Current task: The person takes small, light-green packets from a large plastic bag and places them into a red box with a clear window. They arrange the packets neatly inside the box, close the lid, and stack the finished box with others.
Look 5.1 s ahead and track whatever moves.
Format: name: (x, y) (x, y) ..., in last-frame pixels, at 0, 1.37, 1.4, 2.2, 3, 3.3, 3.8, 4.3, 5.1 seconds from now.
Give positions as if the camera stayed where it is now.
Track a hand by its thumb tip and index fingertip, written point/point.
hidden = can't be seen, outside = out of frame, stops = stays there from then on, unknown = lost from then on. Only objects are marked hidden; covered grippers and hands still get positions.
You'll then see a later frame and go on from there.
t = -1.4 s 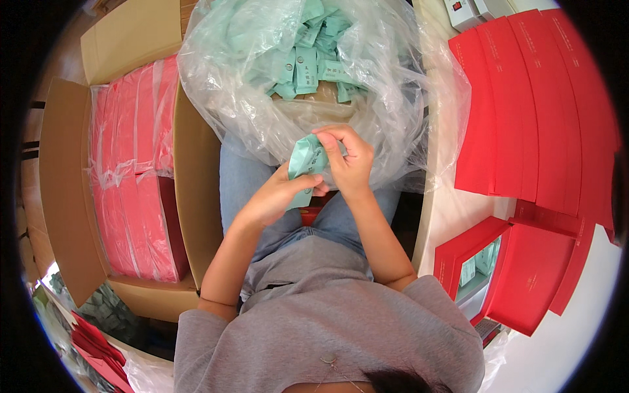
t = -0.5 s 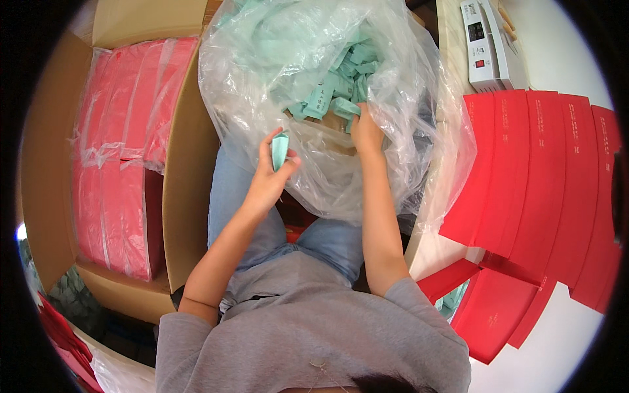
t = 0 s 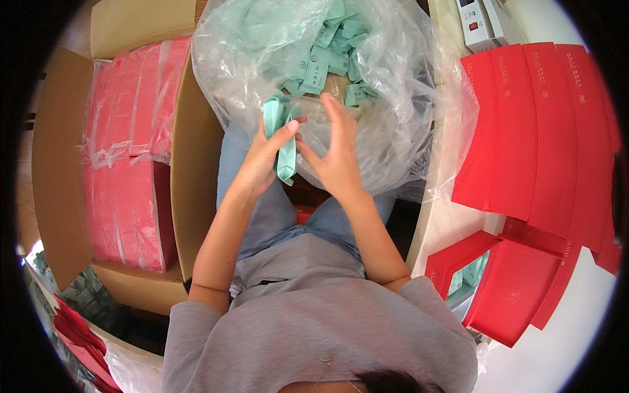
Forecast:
bunch of light-green packets: (282, 138) (269, 143) (270, 141) (272, 143) (249, 144) (238, 148) (235, 147) (256, 130) (266, 147)
left hand: (294, 119)/(288, 107) (235, 128)/(259, 113) (236, 128)/(258, 113) (234, 136)/(269, 135) (206, 130)/(244, 138) (195, 140)/(233, 140) (195, 140)/(231, 135) (262, 129)/(269, 113) (268, 127)/(271, 122)
right hand: (302, 142)/(315, 105) (290, 182)/(306, 175) (288, 183)/(306, 171) (278, 160)/(296, 153) (279, 185)/(286, 190) (278, 180)/(286, 181) (259, 171)/(273, 152) (298, 95)/(297, 103) (330, 110)/(336, 102)

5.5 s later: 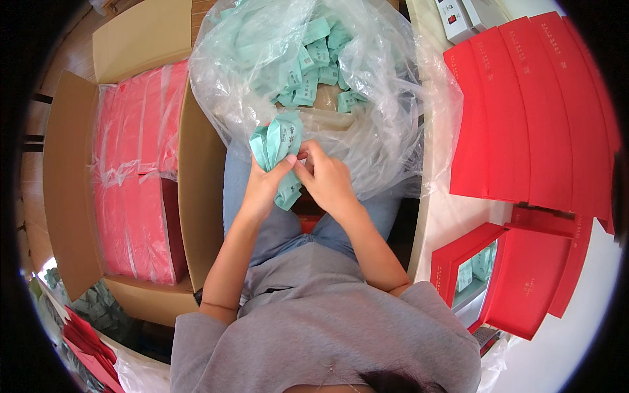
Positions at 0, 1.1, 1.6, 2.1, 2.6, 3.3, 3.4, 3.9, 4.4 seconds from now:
bunch of light-green packets: (278, 153) (282, 171) (273, 175) (263, 159) (324, 161) (468, 323) (466, 312) (463, 271) (471, 261)
left hand: (292, 158)/(276, 131) (275, 150)/(299, 147) (251, 144)/(297, 141) (244, 141)/(274, 144) (315, 160)/(313, 139) (466, 271)/(478, 280) (466, 262)/(475, 274) (478, 264)/(486, 259) (468, 264)/(492, 258)
right hand: (297, 161)/(304, 146) (299, 148)/(301, 112) (293, 123)/(288, 114) (291, 89)/(303, 81) (346, 169)/(339, 155) (465, 332)/(470, 326) (461, 324)/(471, 320) (455, 284)/(472, 287) (455, 267)/(490, 261)

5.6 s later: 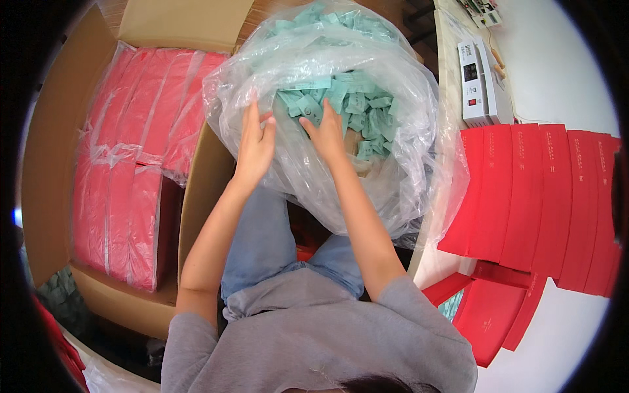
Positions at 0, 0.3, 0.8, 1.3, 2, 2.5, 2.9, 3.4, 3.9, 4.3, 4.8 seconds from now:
bunch of light-green packets: hidden (318, 131) (308, 175) (327, 210) (274, 179) (301, 154) (276, 159) (285, 165) (308, 158) (307, 172) (342, 198)
left hand: (273, 118)/(256, 94) (281, 142)/(279, 126) (316, 170)/(324, 173) (303, 201)/(320, 221) (272, 160)/(281, 146) (306, 141)/(308, 135) (274, 154)/(305, 125) (283, 151)/(293, 137) (312, 147)/(314, 145) (311, 169)/(306, 151) (316, 185)/(332, 167)
right hand: (306, 121)/(325, 105) (319, 137)/(323, 117) (324, 220)/(317, 210) (343, 211)/(345, 182) (294, 98)/(294, 106) (317, 178)/(318, 167) (334, 143)/(326, 144) (309, 105)/(313, 108) (318, 184)/(330, 169) (354, 196)/(361, 174) (383, 224)/(387, 203)

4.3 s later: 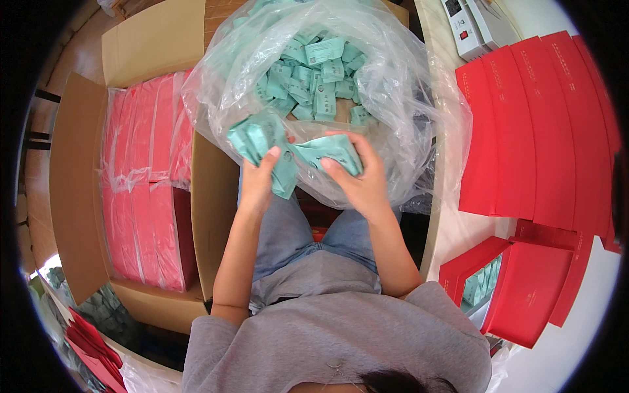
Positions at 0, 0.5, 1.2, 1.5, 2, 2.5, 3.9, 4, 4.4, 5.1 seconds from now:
bunch of light-green packets: (273, 152) (310, 170) (359, 183) (384, 197) (468, 294) (466, 283) hidden hidden hidden hidden
pair of light-green packets: hidden hidden hidden hidden hidden hidden (291, 99) (281, 122) (293, 127) (360, 169)
left hand: (280, 148)/(278, 132) (273, 162)/(303, 141) (342, 173)/(356, 149) (376, 179)/(404, 187) (415, 221)/(426, 223) (407, 220)/(414, 222) (262, 125)/(270, 116) (261, 115)/(273, 107) (260, 98)/(303, 91) (353, 159)/(356, 150)
right hand: (322, 165)/(327, 139) (360, 189)/(369, 165) (361, 206)/(387, 190) (379, 226)/(415, 211) (450, 311)/(473, 300) (455, 295)/(480, 289) (301, 109)/(302, 77) (294, 135)/(287, 96) (328, 202)/(319, 171) (374, 176)/(388, 148)

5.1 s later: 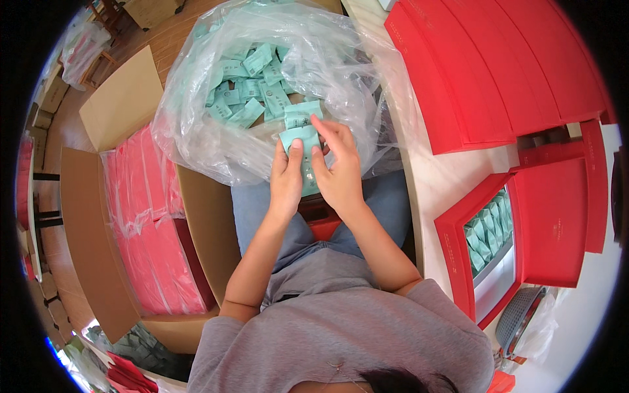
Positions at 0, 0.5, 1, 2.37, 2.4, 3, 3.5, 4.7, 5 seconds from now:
pair of light-green packets: (303, 145) (308, 185) (278, 165) (471, 244) (470, 243) (475, 250) stops
left hand: (293, 138)/(300, 131) (300, 151)/(322, 170) (253, 136)/(288, 135) (483, 216)/(495, 221) (484, 217)/(495, 219) (457, 240)/(467, 236) (484, 199)/(490, 200) (465, 171)/(470, 172) (325, 151)/(330, 150)
right hand: (317, 146)/(317, 115) (314, 152)/(310, 128) (318, 171)/(315, 155) (473, 266)/(480, 258) (470, 264)/(478, 255) (470, 275)/(480, 263) (527, 241)/(534, 230) (506, 226)/(508, 211) (518, 246)/(518, 235)

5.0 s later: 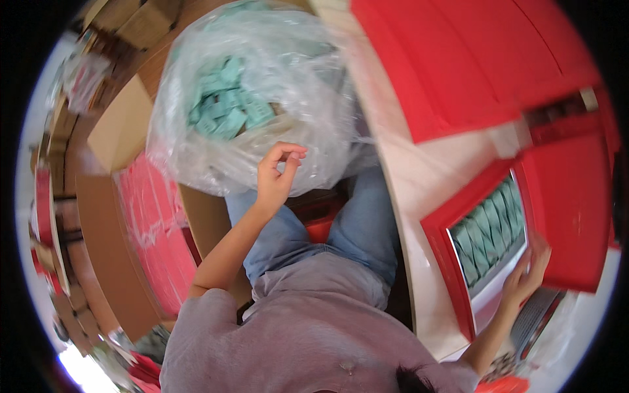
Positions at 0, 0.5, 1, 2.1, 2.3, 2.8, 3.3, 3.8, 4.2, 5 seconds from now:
pair of light-green packets: hidden hidden hidden (245, 171) (258, 173) (259, 168) (269, 194) (295, 162) (525, 267) (511, 254)
left hand: (297, 153)/(302, 151) (252, 196)/(255, 193) (239, 188)/(241, 184) (218, 164)/(223, 142) (249, 165)/(246, 137) (244, 159)/(268, 153) (255, 164)/(281, 173) (266, 158)/(288, 138) (363, 180)/(370, 168) (334, 182)/(342, 182)
right hand: (529, 247)/(529, 232) (261, 124)/(271, 116) (255, 66)/(270, 64) (264, 148)/(261, 144) (265, 154)/(266, 141) (261, 197)/(253, 161) (272, 154)/(267, 144) (307, 191)/(321, 172) (521, 275)/(529, 268) (489, 268)/(499, 269)

